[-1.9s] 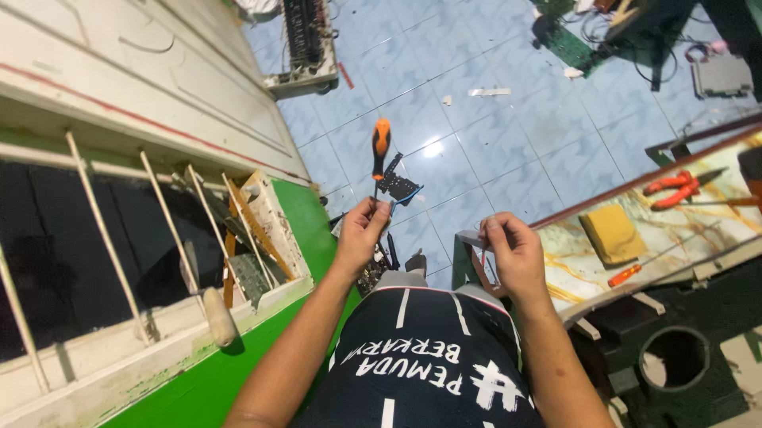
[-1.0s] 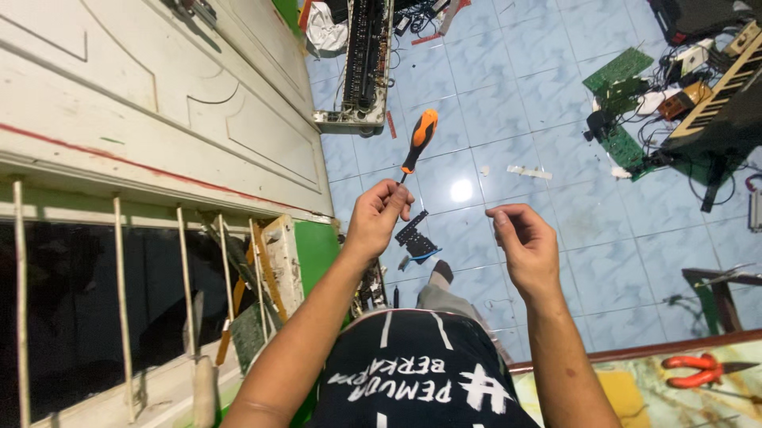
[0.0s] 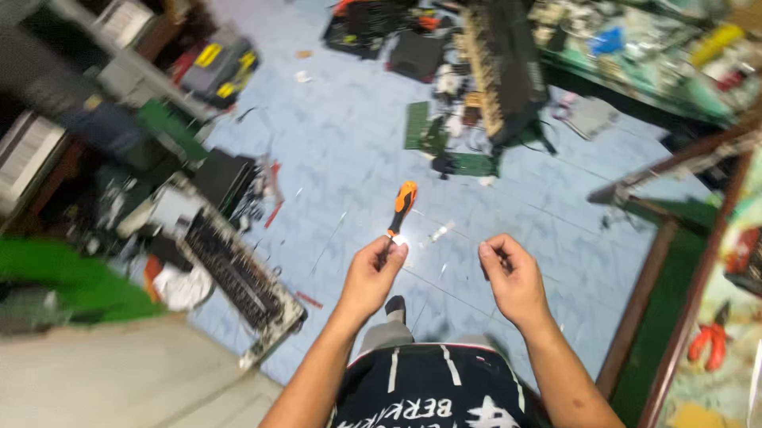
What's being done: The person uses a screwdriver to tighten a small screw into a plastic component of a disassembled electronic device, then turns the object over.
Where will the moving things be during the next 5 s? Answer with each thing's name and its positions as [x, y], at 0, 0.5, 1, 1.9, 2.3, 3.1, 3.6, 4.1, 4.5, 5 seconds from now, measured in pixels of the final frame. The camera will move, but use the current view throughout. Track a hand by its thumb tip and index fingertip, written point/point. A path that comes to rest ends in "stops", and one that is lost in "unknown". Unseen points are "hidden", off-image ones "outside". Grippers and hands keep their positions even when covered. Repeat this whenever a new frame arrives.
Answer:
orange and black screwdriver: [394, 228] [512, 163] [669, 165] outside outside [740, 251] [748, 253] [751, 254] [749, 254] outside
left hand: [406, 247]/[401, 258] [515, 183]/[495, 195] [661, 189]/[636, 193] outside outside [731, 237]/[705, 241] [740, 238]/[714, 244] [742, 240]/[715, 241] [740, 240]/[712, 240] outside/[746, 239]
right hand: [482, 246]/[483, 256] [604, 242]/[604, 231] [753, 251]/[755, 246] outside outside [736, 245]/[736, 246] [735, 245]/[732, 249] [736, 243]/[734, 253] [728, 241]/[723, 251] outside

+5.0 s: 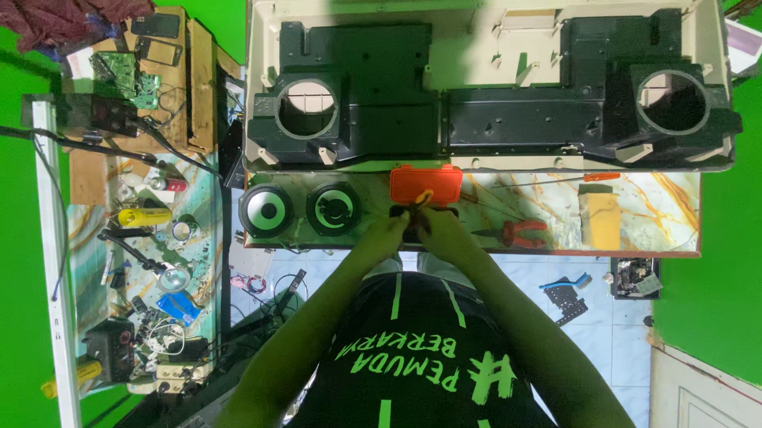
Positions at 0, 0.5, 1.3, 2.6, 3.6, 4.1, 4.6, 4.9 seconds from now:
orange and black screwdriver: [414, 208] [433, 215] [457, 205] [646, 418] outside outside outside outside
small metal screw: hidden hidden hidden [542, 339] [725, 401] outside hidden hidden
left hand: [404, 217]/[405, 230] [418, 217]/[424, 218] [436, 204]/[435, 200] [550, 318]/[546, 321] [703, 392]/[700, 389] [752, 307]/[752, 301] outside outside
right hand: [418, 226]/[417, 220] [438, 214]/[433, 206] [446, 221]/[445, 213] [552, 350]/[549, 342] outside/[722, 419] outside outside outside

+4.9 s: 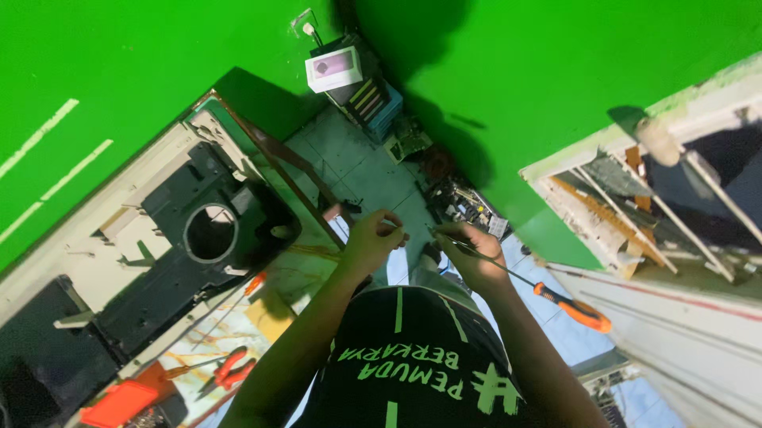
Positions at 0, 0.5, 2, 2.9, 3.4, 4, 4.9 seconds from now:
orange and black screwdriver: [537, 288] [551, 212] [338, 12] [230, 19] [171, 17] [154, 20] [150, 46]
small metal screw: hidden hidden [270, 115] [205, 136] [183, 141] stops
left hand: [402, 232]/[400, 227] [413, 197]/[415, 191] [276, 129]/[275, 123] [219, 166]/[220, 165] [204, 168]/[205, 170] [192, 150]/[196, 145] [196, 147]/[195, 146]
right hand: [441, 243]/[439, 233] [441, 199]/[434, 192] [270, 93]/[264, 100] [211, 124]/[208, 129] [182, 129]/[182, 134] [180, 123]/[179, 126] [175, 130]/[176, 129]

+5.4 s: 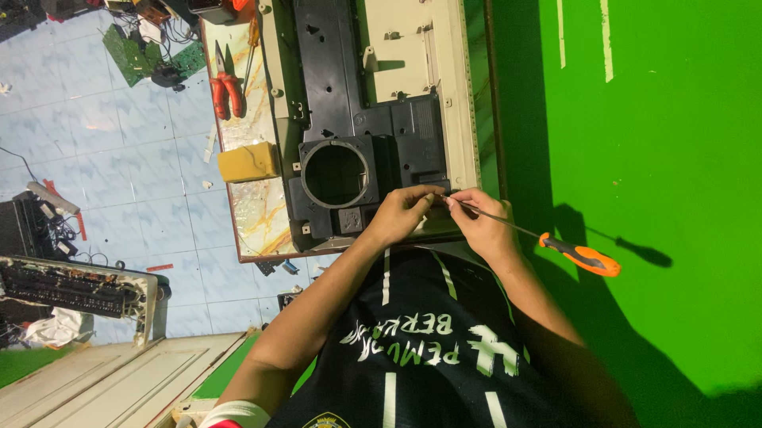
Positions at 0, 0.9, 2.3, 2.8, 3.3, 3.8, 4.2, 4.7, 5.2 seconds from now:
orange and black screwdriver: [543, 239] [525, 221] [509, 234] [512, 232] [506, 235] [502, 233] [499, 215] [485, 210] [468, 204]
left hand: [432, 196]/[441, 190] [424, 213]/[428, 198] [415, 209]/[427, 194] [415, 208]/[428, 192] [417, 208]/[428, 193] [423, 207]/[425, 196] [428, 201]/[429, 193] [458, 231]/[473, 204] [452, 221]/[462, 206]
right hand: [450, 202]/[453, 198] [453, 208]/[457, 206] [450, 207]/[458, 208] [450, 208]/[457, 208] [449, 208]/[456, 208] [448, 207]/[455, 206] [449, 206]/[452, 203] [455, 207]/[454, 202] [477, 210]/[469, 192]

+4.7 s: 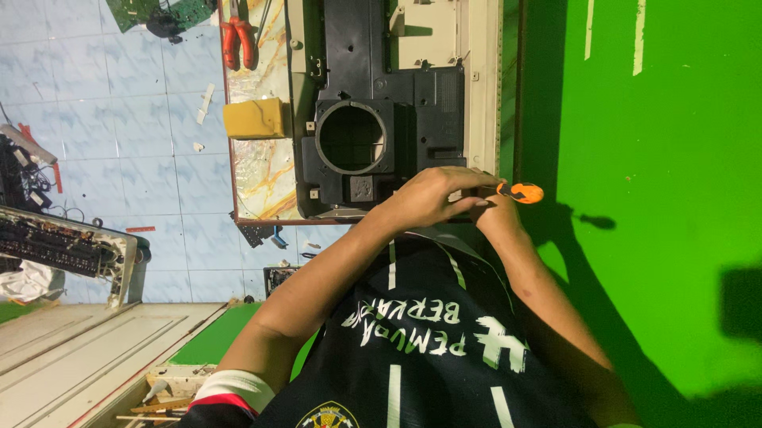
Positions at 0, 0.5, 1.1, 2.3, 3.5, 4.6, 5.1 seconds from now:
orange and black screwdriver: [502, 189] [487, 181] [486, 184] stops
left hand: [479, 204]/[498, 177] [472, 195]/[484, 181] [469, 196]/[480, 184] [491, 201]/[494, 174] stops
right hand: [467, 186]/[466, 181] [493, 189]/[486, 171] [500, 188]/[491, 169] [491, 187]/[492, 172] [491, 189]/[488, 167] [496, 187]/[498, 167] [490, 191]/[490, 171]

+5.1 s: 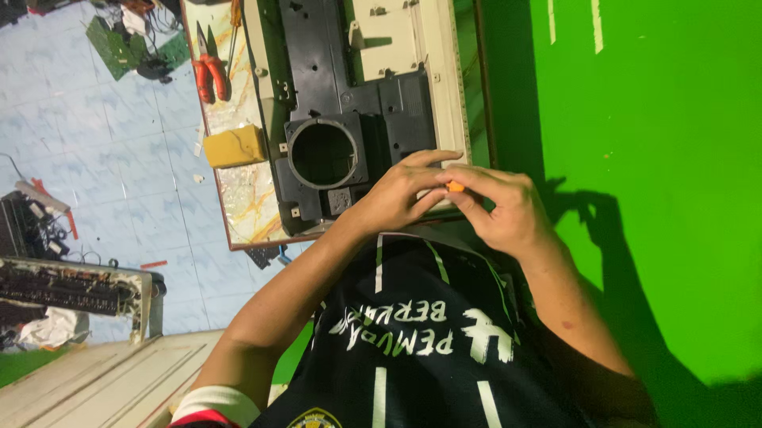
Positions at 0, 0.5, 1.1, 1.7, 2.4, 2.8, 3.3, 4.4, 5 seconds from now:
orange and black screwdriver: [452, 187] [448, 193] [456, 188] [448, 188] [446, 186] [445, 175] [396, 148] [367, 157] [180, 212]
left hand: [448, 198]/[458, 179] [444, 201]/[456, 182] [452, 198]/[459, 179] [445, 199]/[457, 179] [449, 197]/[456, 180] [444, 191]/[449, 176] [404, 148]/[405, 142] [366, 182]/[367, 197] [221, 237]/[219, 226]
right hand: [449, 192]/[446, 173] [451, 196]/[441, 174] [452, 187]/[453, 174] [447, 197]/[439, 175] [447, 187]/[442, 175] [453, 183]/[447, 158] [444, 193]/[436, 185] [419, 190]/[421, 190] [268, 214]/[278, 210]

